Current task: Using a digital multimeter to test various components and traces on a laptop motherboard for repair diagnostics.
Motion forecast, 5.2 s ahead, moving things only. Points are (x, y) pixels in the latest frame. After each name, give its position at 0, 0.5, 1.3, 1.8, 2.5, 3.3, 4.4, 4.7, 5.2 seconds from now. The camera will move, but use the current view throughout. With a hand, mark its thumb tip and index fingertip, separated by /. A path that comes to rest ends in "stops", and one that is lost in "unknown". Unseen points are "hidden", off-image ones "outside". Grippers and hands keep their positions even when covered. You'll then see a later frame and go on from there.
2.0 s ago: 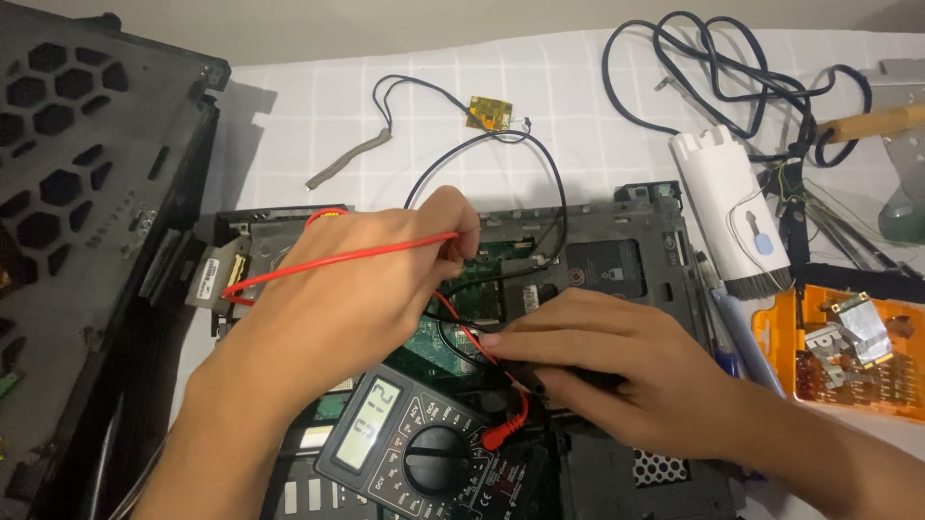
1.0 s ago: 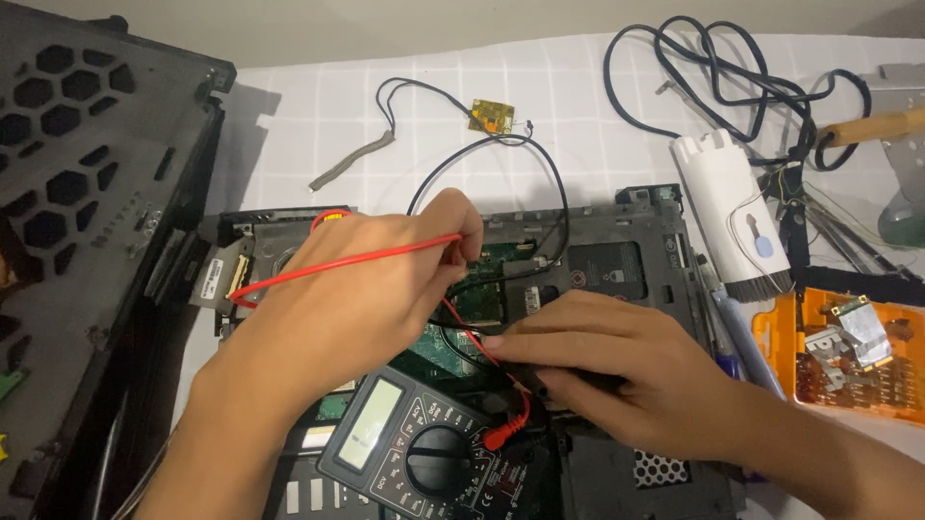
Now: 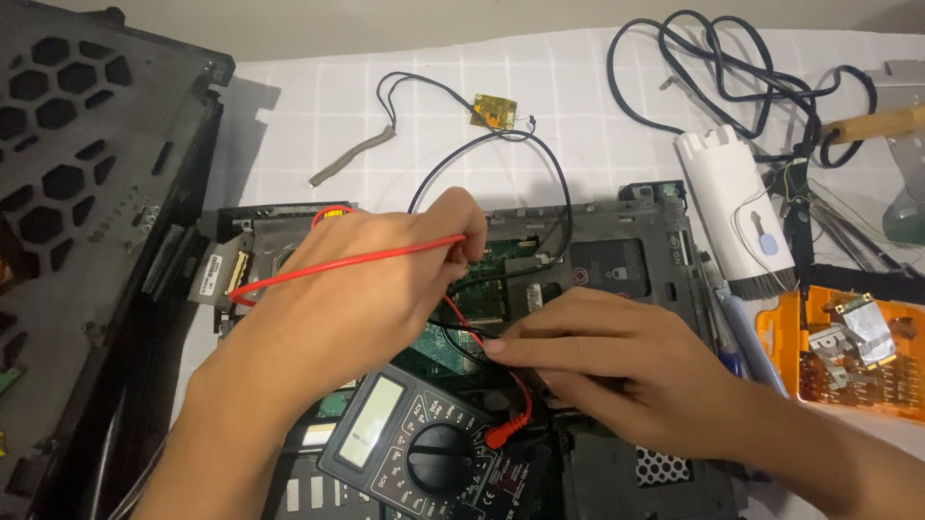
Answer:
red multimeter probe with lead: (457, 251) (457, 252) (455, 257) (445, 246) (446, 262) (438, 256) stops
left hand: (423, 256)/(454, 259) (433, 257)/(459, 261) (433, 261)/(456, 262) (427, 261)/(445, 247) (442, 280)/(447, 276) (416, 267)/(426, 270) (419, 268)/(431, 280) (423, 264)/(436, 282) (415, 266)/(434, 278)
right hand: (545, 367)/(494, 348) (544, 366)/(495, 348) (544, 366)/(494, 348) (544, 367)/(493, 348) (519, 436)/(502, 265) (532, 380)/(482, 343) (533, 366)/(480, 338) stops

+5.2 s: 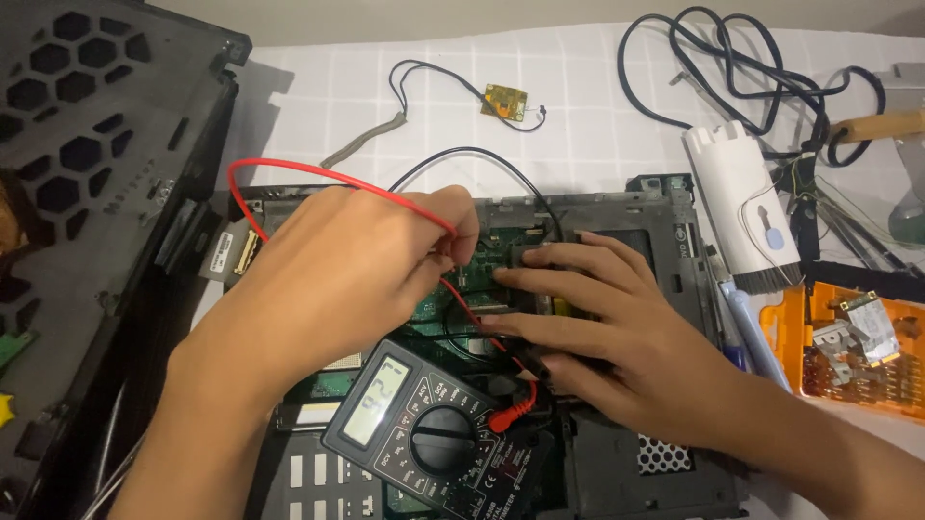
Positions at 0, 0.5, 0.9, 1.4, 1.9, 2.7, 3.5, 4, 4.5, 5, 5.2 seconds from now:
red multimeter probe with lead: (445, 246) (446, 248) (446, 249) (446, 248) (445, 248) (445, 248) (444, 247) (444, 246) (467, 243) (474, 246) (474, 247)
left hand: (422, 249)/(441, 263) (423, 252)/(440, 266) (422, 254)/(439, 268) (419, 256)/(437, 271) (418, 256)/(436, 272) (409, 254)/(435, 275) (426, 254)/(436, 270) (417, 256)/(435, 274) (442, 255)/(462, 261) (450, 255)/(468, 258) (450, 257)/(467, 257)

